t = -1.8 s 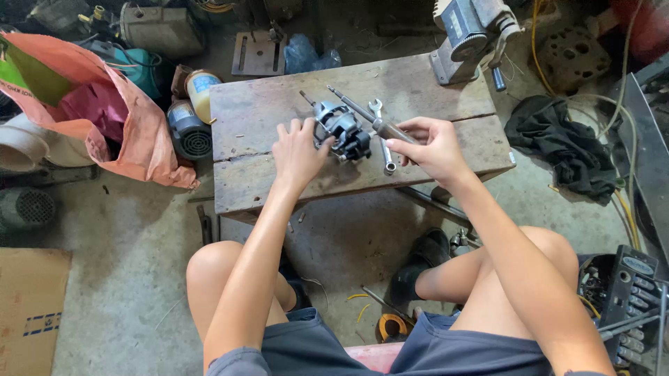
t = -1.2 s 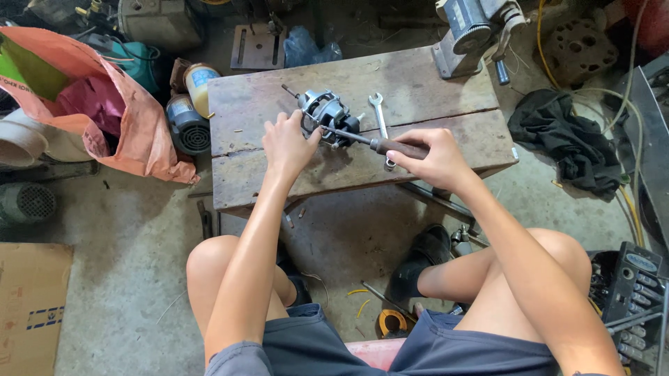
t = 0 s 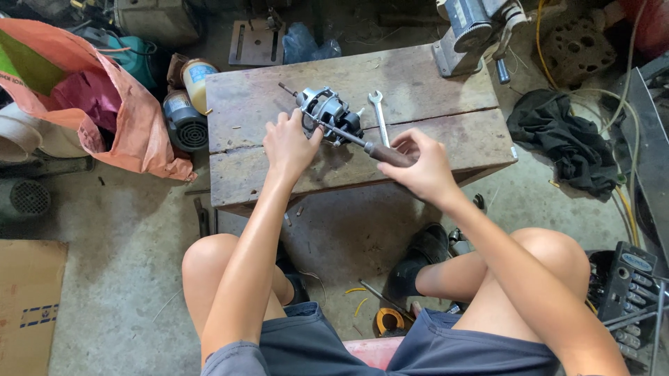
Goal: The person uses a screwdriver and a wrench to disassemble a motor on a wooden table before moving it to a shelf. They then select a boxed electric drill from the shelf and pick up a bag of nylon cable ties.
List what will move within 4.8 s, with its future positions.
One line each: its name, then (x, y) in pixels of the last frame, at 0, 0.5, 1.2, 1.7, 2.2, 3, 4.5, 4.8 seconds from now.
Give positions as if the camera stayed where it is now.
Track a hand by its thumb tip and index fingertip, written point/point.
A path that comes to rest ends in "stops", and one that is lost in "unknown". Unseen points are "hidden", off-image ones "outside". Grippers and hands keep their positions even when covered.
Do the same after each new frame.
wooden-handled screwdriver: (367, 147) (364, 153) (367, 154) (362, 156) (360, 153) (360, 152) (360, 141) (352, 151)
right hand: (380, 165)/(393, 147) (380, 154)/(388, 163) (391, 172)/(405, 148) (379, 165)/(388, 174) (371, 168)/(382, 164) (373, 171)/(380, 154) (375, 160)/(385, 146) (354, 160)/(374, 171)

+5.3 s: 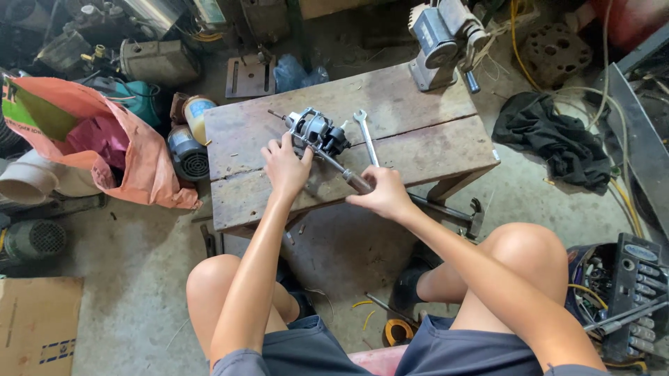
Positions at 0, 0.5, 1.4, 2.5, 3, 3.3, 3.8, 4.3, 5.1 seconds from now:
right hand: (348, 197)/(363, 183) (364, 175)/(362, 162) (361, 185)/(363, 170) (369, 180)/(370, 163) (364, 175)/(369, 199) (357, 179)/(361, 207) (366, 181)/(375, 164) (353, 180)/(367, 187) (363, 182)/(375, 173)

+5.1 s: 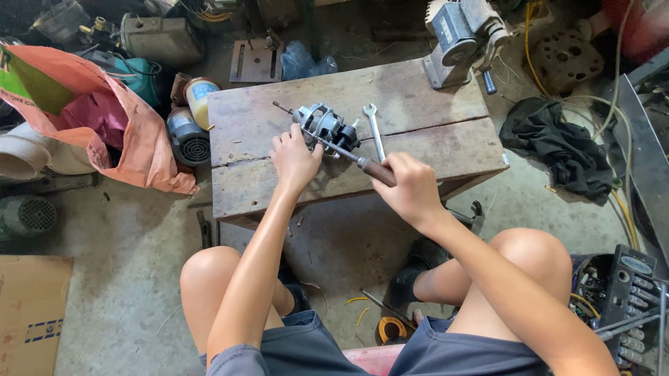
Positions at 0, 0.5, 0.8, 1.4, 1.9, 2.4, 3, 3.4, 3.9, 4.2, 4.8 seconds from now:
wooden-handled screwdriver: (361, 162) (357, 166) (353, 170) (358, 167) (356, 162) (352, 166) (359, 149) (352, 159) (352, 163) (358, 159) (355, 155)
right hand: (373, 176)/(385, 166) (363, 183)/(374, 166) (366, 173)/(365, 193) (376, 188)/(384, 161) (367, 178)/(377, 168) (363, 176)/(366, 185) (387, 163)/(382, 145) (361, 171)/(379, 171) (365, 179)/(369, 185) (381, 174)/(390, 160) (372, 173)/(377, 153)

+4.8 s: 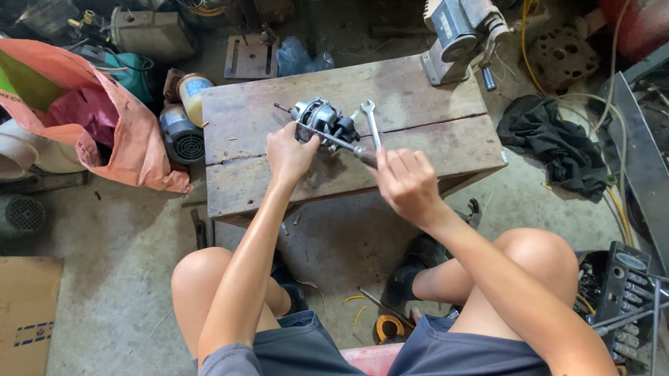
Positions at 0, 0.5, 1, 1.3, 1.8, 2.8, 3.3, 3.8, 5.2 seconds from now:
wooden-handled screwdriver: (358, 151) (351, 169) (354, 157) (353, 152) (352, 152) (360, 153) (363, 144) (357, 151) (351, 153)
right hand: (374, 169)/(380, 149) (371, 169)/(368, 197) (368, 184)/(388, 153) (383, 168)/(375, 156) (368, 166)/(372, 153) (373, 163)/(380, 158) (389, 155)/(387, 137) (371, 170)/(383, 151) (366, 172)/(372, 151)

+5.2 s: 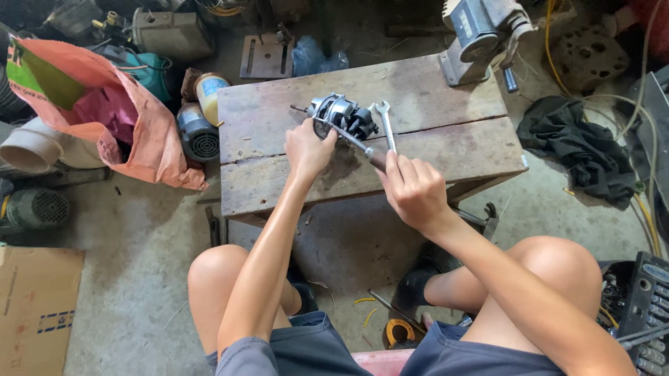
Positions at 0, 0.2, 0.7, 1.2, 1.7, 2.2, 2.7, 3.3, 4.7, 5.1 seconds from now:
wooden-handled screwdriver: (368, 153) (374, 154) (373, 160) (374, 156) (382, 156) (374, 164) (372, 158) stops
right hand: (381, 172)/(389, 151) (383, 167)/(394, 169) (383, 165)/(389, 187) (395, 180)/(398, 155) (396, 162)/(397, 172) (381, 177)/(398, 193) (395, 178)/(401, 161) stops

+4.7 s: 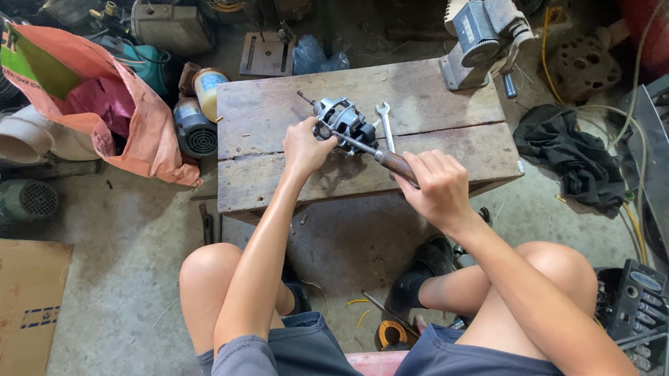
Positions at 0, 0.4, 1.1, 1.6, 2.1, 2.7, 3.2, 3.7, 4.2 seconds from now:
right hand: (398, 176)/(406, 157) (398, 176)/(405, 157) (399, 176)/(407, 157) (390, 177)/(403, 162) (390, 172)/(389, 192) (392, 179)/(408, 182) (382, 180)/(391, 183) (394, 169)/(395, 195) (384, 183)/(400, 168)

